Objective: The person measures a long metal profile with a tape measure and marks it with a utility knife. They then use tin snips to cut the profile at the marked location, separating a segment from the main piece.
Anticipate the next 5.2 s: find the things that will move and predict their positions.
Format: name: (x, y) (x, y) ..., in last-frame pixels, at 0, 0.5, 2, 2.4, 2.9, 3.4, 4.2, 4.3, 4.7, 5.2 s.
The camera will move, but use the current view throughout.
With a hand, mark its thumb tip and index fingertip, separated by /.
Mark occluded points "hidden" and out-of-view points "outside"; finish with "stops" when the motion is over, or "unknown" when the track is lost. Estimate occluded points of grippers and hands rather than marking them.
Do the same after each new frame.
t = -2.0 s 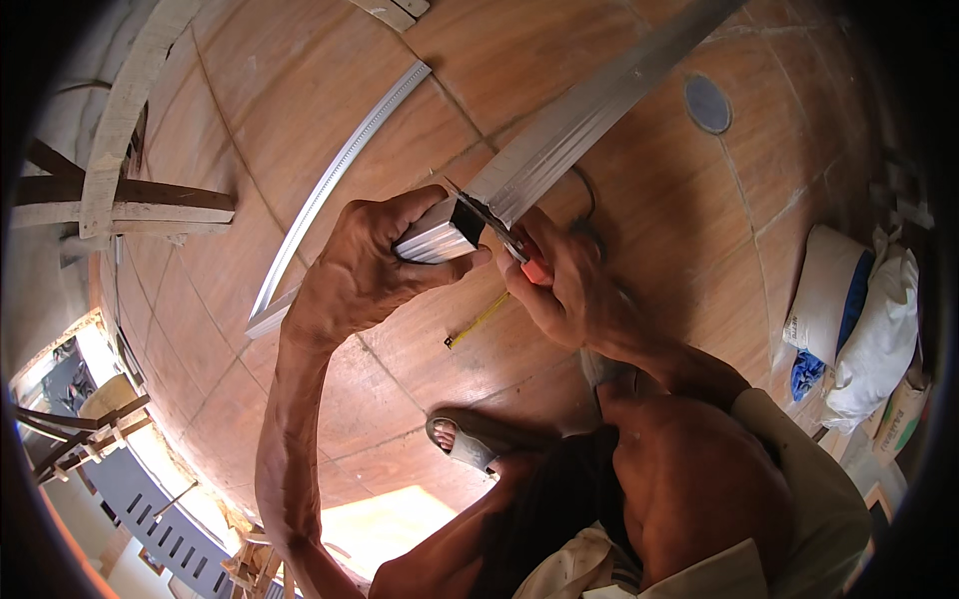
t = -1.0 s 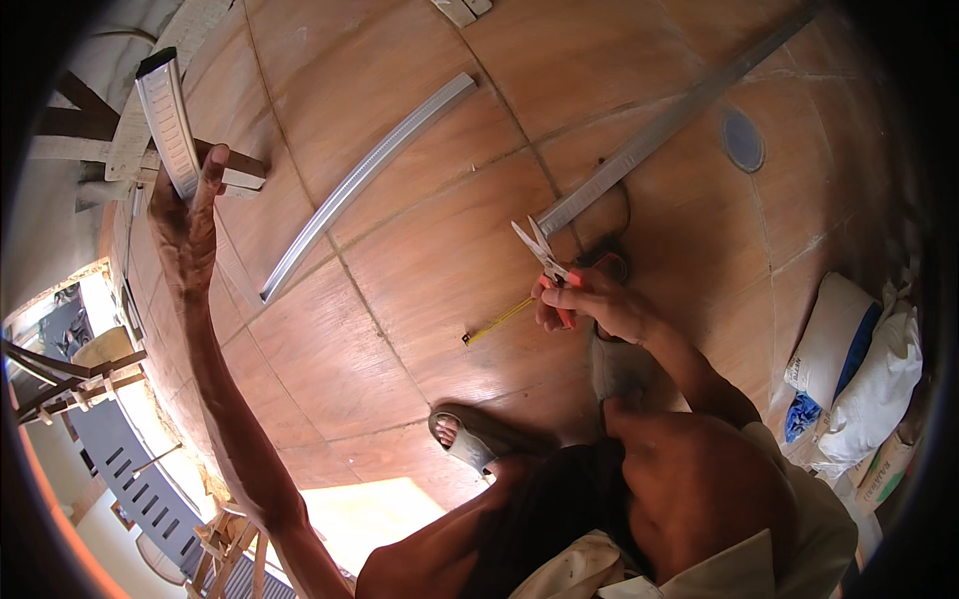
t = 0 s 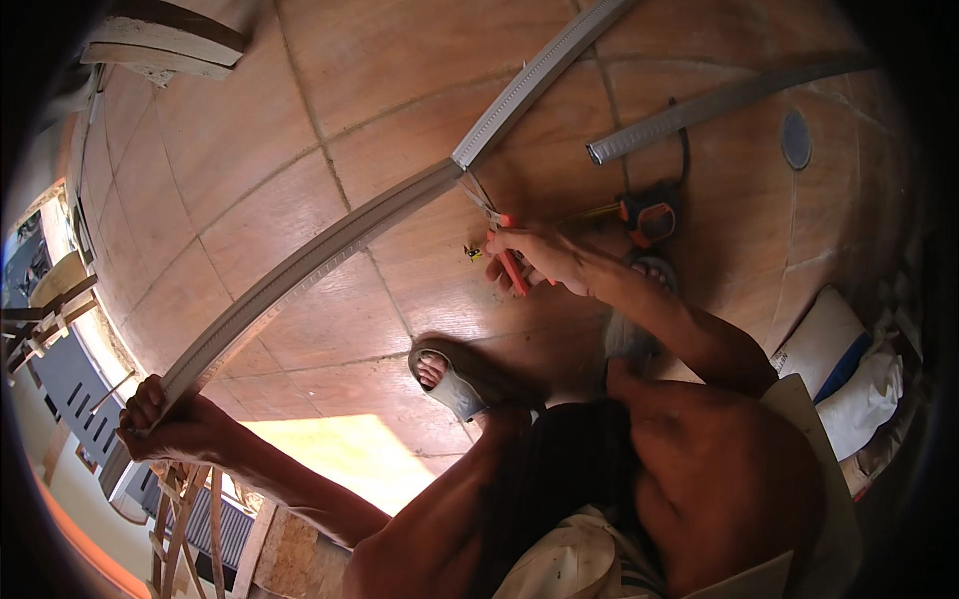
orange-handled tin snips: (498, 228) (485, 203) (486, 219) (508, 215) (510, 328) (504, 362) (496, 355) stops
silver metal profile segment: (270, 292) (290, 289) (316, 314) (320, 307) (281, 295) (261, 296) (284, 309) (284, 311) (279, 314) (275, 313)
silver metal profile segment: (542, 70) (560, 75) (573, 54) stops
left hand: (119, 423)/(147, 429) (133, 414)/(154, 426) (233, 342)/(256, 328) (246, 308)/(269, 305) (261, 290)/(282, 274) (241, 308)/(252, 274) (236, 319)/(269, 283) (235, 322)/(270, 284) (231, 328)/(267, 290) (231, 329)/(275, 293)
right hand: (485, 244)/(488, 253) (476, 238)/(494, 245) (478, 248)/(491, 244) (463, 310)/(467, 238) (511, 367)/(500, 340) (499, 390)/(506, 370) (489, 386)/(514, 365) (488, 387)/(515, 366) (486, 387)/(511, 378) (485, 386)/(518, 378)

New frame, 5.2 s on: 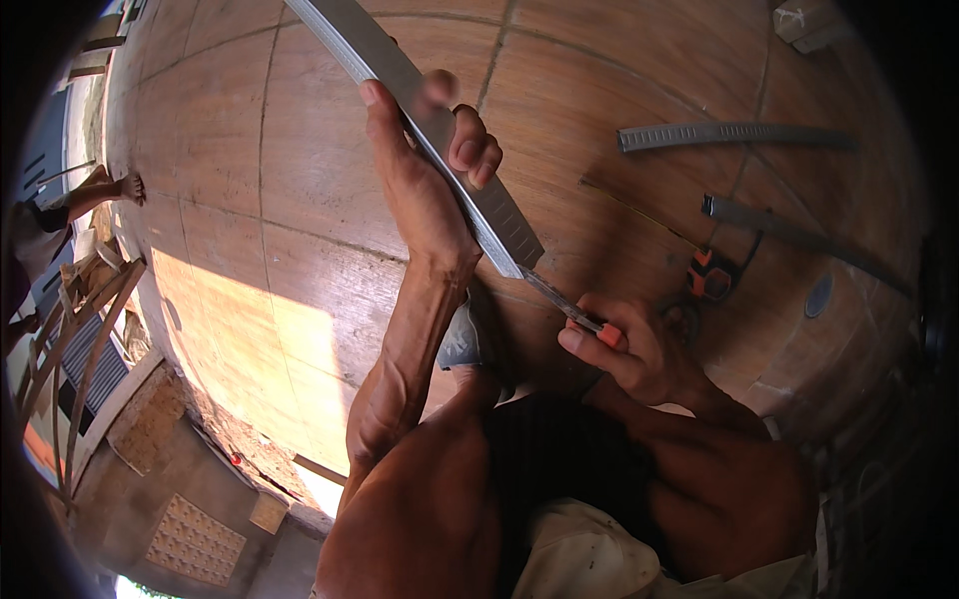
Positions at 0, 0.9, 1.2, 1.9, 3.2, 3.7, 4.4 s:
orange-handled tin snips: (578, 316) (587, 285) (590, 279) (590, 278) (586, 289) stops
silver metal profile segment: (417, 117) (337, 119) (331, 123) (332, 125) (338, 121) (338, 120) (342, 100)
left hand: (346, 93)/(430, 98) (367, 88)/(362, 112) (365, 85)/(354, 116) (373, 87)/(354, 122) (340, 106)/(374, 109) (362, 105)/(374, 117) (316, 98)/(350, 79)
right hand: (567, 334)/(584, 344) (571, 303)/(583, 304) (577, 296)/(587, 300) (573, 291)/(589, 297) (570, 303)/(579, 302) (573, 297)/(587, 298) (573, 325)/(563, 303)

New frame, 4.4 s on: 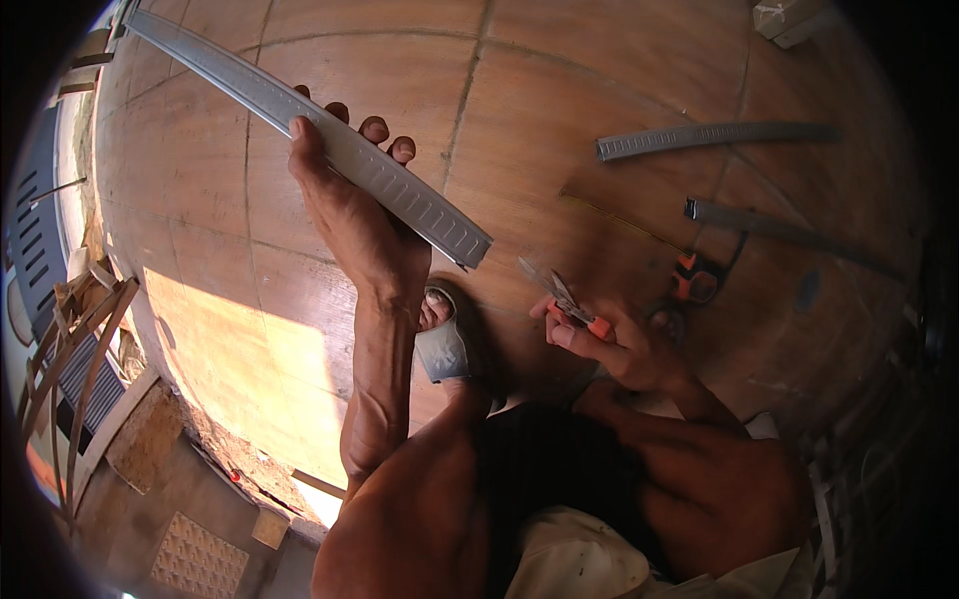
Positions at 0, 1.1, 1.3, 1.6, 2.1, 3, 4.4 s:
orange-handled tin snips: (569, 304) (555, 318) (555, 316) (553, 317) (551, 319) (547, 324) (557, 306)
silver metal profile segment: (318, 127) (400, 129) (394, 127) (388, 129) (386, 131) (395, 132) (323, 150)
left hand: (291, 128)/(326, 105) (356, 119)/(395, 83) (353, 121)/(390, 84) (340, 127)/(398, 96) (333, 130)/(392, 102) (339, 125)/(406, 96) (331, 125)/(335, 132)
right hand: (556, 337)/(547, 316) (542, 336)/(559, 340) (541, 333)/(561, 340) (541, 334)/(562, 339) (539, 337)/(561, 348) (533, 348)/(544, 354) (538, 326)/(548, 319)

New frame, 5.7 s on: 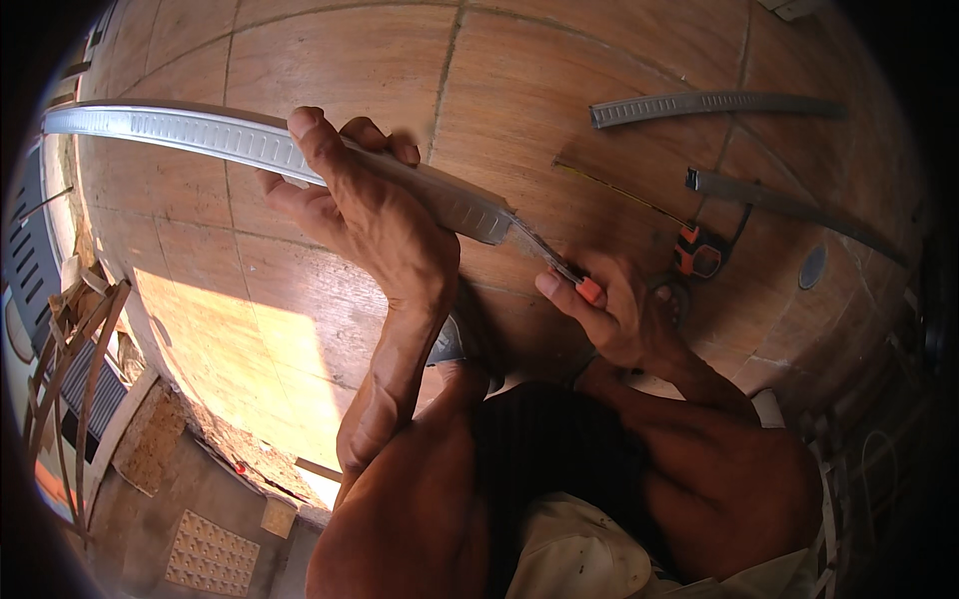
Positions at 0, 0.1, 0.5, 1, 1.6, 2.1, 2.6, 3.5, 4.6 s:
orange-handled tin snips: (566, 270) (568, 269) (560, 284) (558, 294) (558, 290) (552, 288) (563, 308) (558, 300) (556, 299)
silver metal profile segment: (285, 147) (283, 149) (294, 129) (330, 86) (346, 92) (334, 91) (329, 103) (372, 112) (371, 119)
left hand: (306, 118)/(312, 137) (303, 119)/(311, 137) (274, 118)/(305, 104) (326, 84)/(346, 82) (349, 84)/(354, 75) (341, 90)/(349, 91) (299, 95)/(324, 71) (317, 113)/(408, 84) (313, 122)/(409, 95)
right hand: (546, 281)/(567, 292) (547, 281)/(566, 292) (546, 303)/(552, 297) (541, 315)/(553, 315) (542, 306)/(568, 319) (539, 302)/(557, 313) (559, 329)/(552, 298) (549, 317)/(560, 318) (544, 316)/(562, 317)

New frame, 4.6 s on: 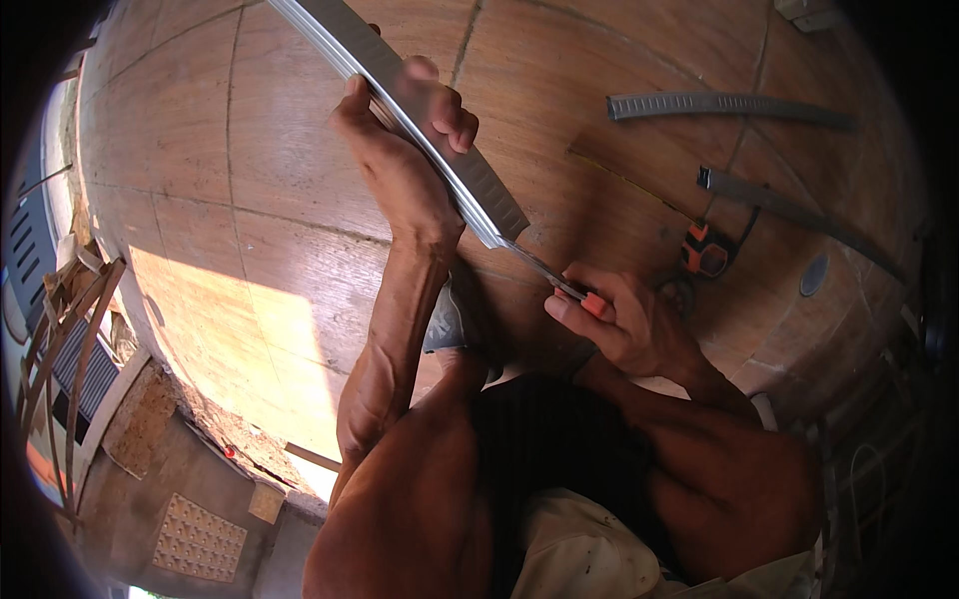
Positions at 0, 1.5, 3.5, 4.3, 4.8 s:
orange-handled tin snips: (566, 288) (567, 298) (575, 260) (589, 284) (618, 240)
silver metal profile segment: (390, 90) (406, 89) (297, 118) (331, 106) (366, 74)
left hand: (328, 89)/(430, 69) (344, 84)/(395, 27) (328, 97)/(339, 113) (350, 76)/(348, 90) (443, 67)/(397, 82)
right hand: (555, 304)/(570, 307) (554, 313)/(589, 329) (561, 270)/(574, 277) (573, 304)/(570, 275) (563, 253)/(577, 217)

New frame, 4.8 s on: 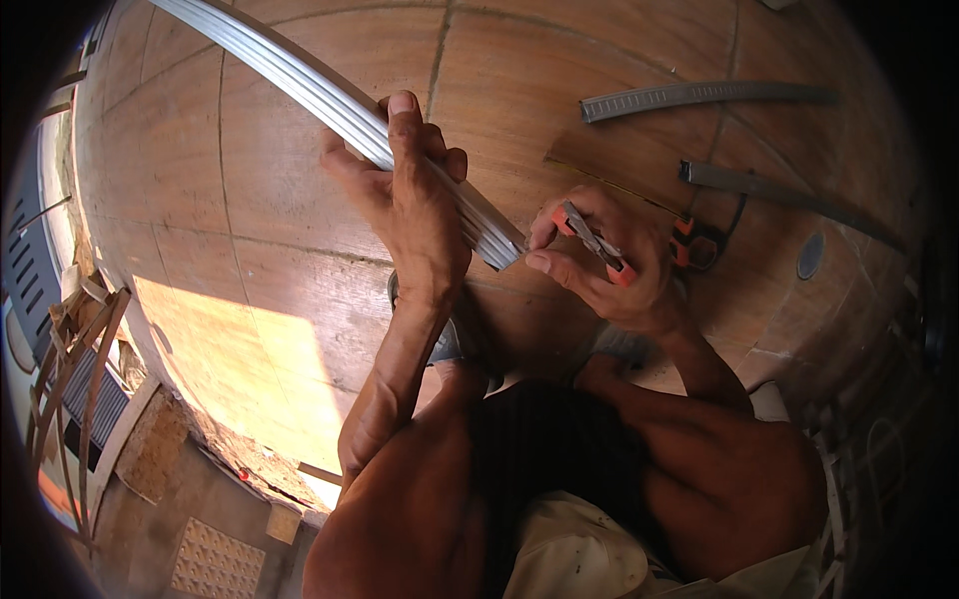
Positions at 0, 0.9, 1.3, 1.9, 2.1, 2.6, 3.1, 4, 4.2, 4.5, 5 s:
orange-handled tin snips: (592, 243) (571, 257) (573, 249) (583, 257) (584, 301) (564, 302) stops
silver metal profile segment: (337, 108) (346, 105) (331, 142) (359, 121) (360, 127) (399, 121) (398, 128) (393, 130) (396, 128) stops
left hand: (406, 95)/(368, 112) (418, 98)/(360, 117) (392, 121)/(331, 154) (367, 118)/(379, 115) (355, 125)/(380, 109) (356, 124)/(394, 76) (345, 127)/(417, 107) (333, 129)/(418, 110) (329, 125)/(414, 108) (329, 130)/(407, 113) (336, 129)/(417, 116)
right hand: (540, 260)/(550, 224) (574, 277)/(578, 240) (583, 259)/(592, 229) (569, 280)/(558, 272) (576, 322)/(562, 306) (552, 321)/(550, 310) (550, 314)/(566, 318) (548, 316)/(567, 326) (544, 318)/(565, 325) (544, 325)/(558, 328) (543, 318)/(566, 329)

